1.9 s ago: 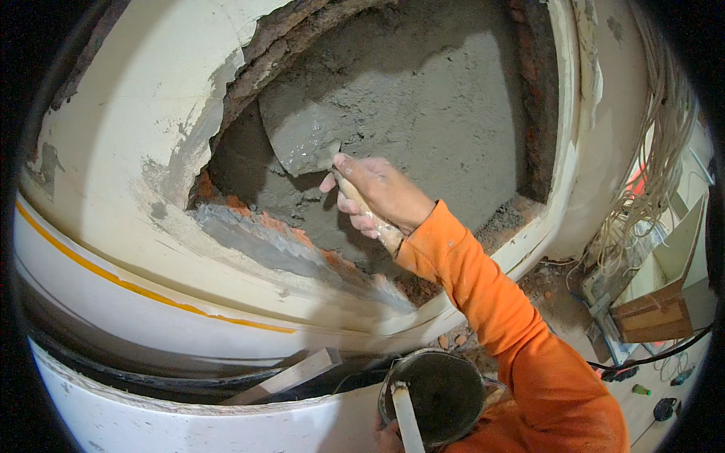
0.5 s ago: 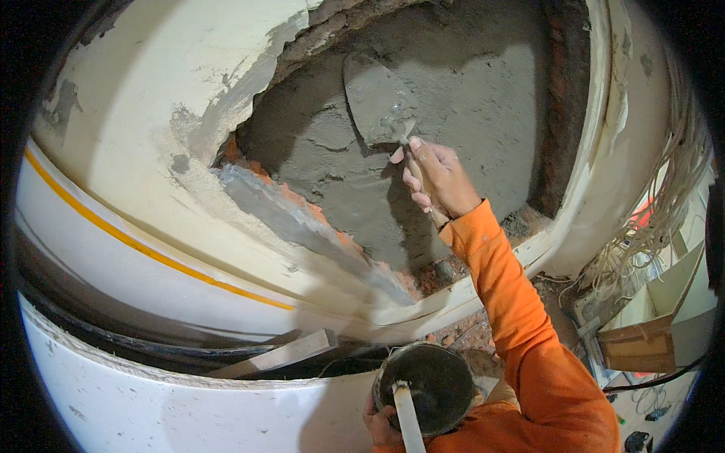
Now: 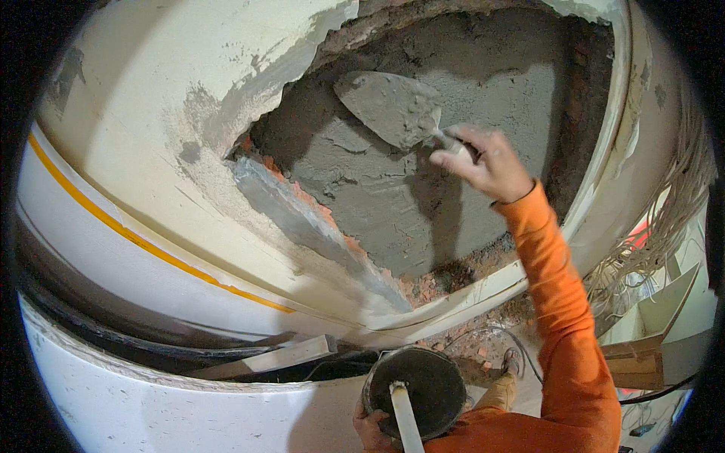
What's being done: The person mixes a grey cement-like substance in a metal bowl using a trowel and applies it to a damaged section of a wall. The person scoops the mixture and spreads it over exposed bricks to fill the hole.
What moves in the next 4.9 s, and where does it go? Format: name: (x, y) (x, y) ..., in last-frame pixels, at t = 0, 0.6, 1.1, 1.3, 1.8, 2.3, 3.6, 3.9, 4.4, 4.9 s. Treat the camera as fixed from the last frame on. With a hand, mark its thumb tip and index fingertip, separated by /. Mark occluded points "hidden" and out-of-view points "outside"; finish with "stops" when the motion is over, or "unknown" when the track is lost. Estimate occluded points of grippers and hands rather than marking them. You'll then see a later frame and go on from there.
metal trowel with wooden handle: (417, 122) (390, 114) (405, 74) (436, 77) (384, 95) (426, 111) (416, 232) (403, 176) (492, 121) (465, 94)
round metal bowl of cement: (415, 393) (425, 382) (421, 386) (418, 391) (417, 393) (414, 396) (411, 403) (410, 401) (410, 398) (412, 393)
left hand: (386, 413)/(373, 390) (400, 403)/(385, 375) (393, 405)/(382, 380) (391, 409)/(378, 385) (387, 408)/(376, 388) (386, 413)/(373, 392) (380, 423)/(368, 400) (378, 420)/(366, 397) (376, 417)/(367, 396) (378, 414)/(367, 390)
right hand: (434, 152)/(445, 142) (422, 118)/(443, 110) (434, 81)/(452, 71) (464, 97)/(480, 92) (428, 112)/(439, 100) (455, 131)/(470, 125) (441, 247)/(446, 240) (432, 195)/(443, 185) (495, 139)/(499, 148) (474, 111)/(482, 123)

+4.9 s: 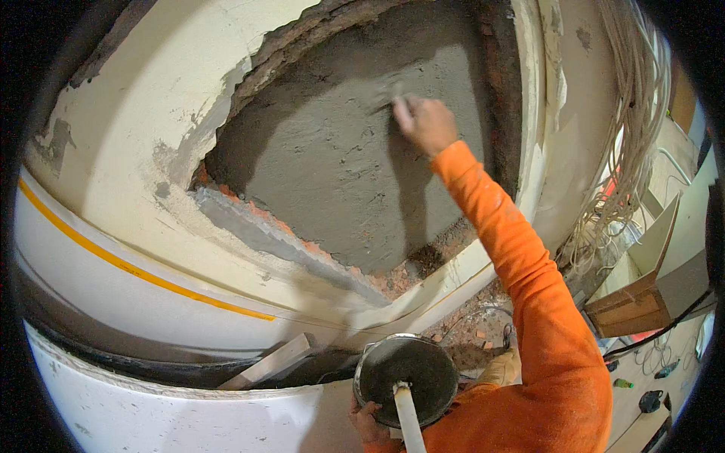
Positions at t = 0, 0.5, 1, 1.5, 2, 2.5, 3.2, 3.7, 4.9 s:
metal trowel with wooden handle: (389, 91) (386, 180) (420, 168) (449, 148) (422, 346) (424, 345) (425, 256) (405, 172) (411, 141)
round metal bowl of cement: (407, 379) (403, 380) (400, 387) (404, 383) (416, 361) (424, 359) (405, 359) (402, 368) (409, 355)
left hand: (377, 404)/(363, 384) (374, 404)/(363, 386) (373, 410)/(362, 392) (375, 408)/(362, 391) (386, 381)/(375, 356) (392, 379)/(381, 353) (378, 384)/(364, 359) (375, 392)/(363, 373) (381, 374)/(366, 353)
right hand: (398, 104)/(411, 112) (404, 196)/(413, 194) (428, 178)/(433, 181) (452, 171)/(457, 175) (459, 348)/(459, 343) (455, 355)/(450, 346) (452, 272)/(452, 262) (430, 191)/(434, 180) (429, 160)/(435, 157)

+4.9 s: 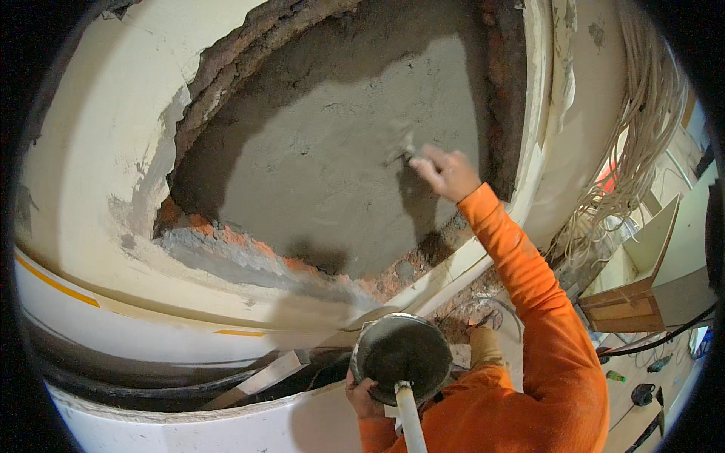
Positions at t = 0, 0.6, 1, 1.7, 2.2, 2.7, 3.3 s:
metal trowel with wooden handle: (399, 142) (422, 109) (444, 283) (442, 329) (443, 350) (473, 308) (482, 276)
round metal bowl of cement: (401, 359) (419, 335) (424, 322) (430, 350) (435, 352) (443, 321) (466, 296)
left hand: (374, 379)/(358, 358) (386, 356)/(375, 333) (388, 344)/(381, 312) (397, 365)/(389, 326) (404, 367)/(395, 333) (412, 352)/(394, 320) (446, 330)/(419, 307)
right hand: (419, 163)/(426, 158) (440, 140)/(437, 147) (486, 297)/(478, 278) (474, 345)/(477, 341) (463, 364)/(466, 352) (498, 313)/(497, 303) (513, 277)/(508, 264)

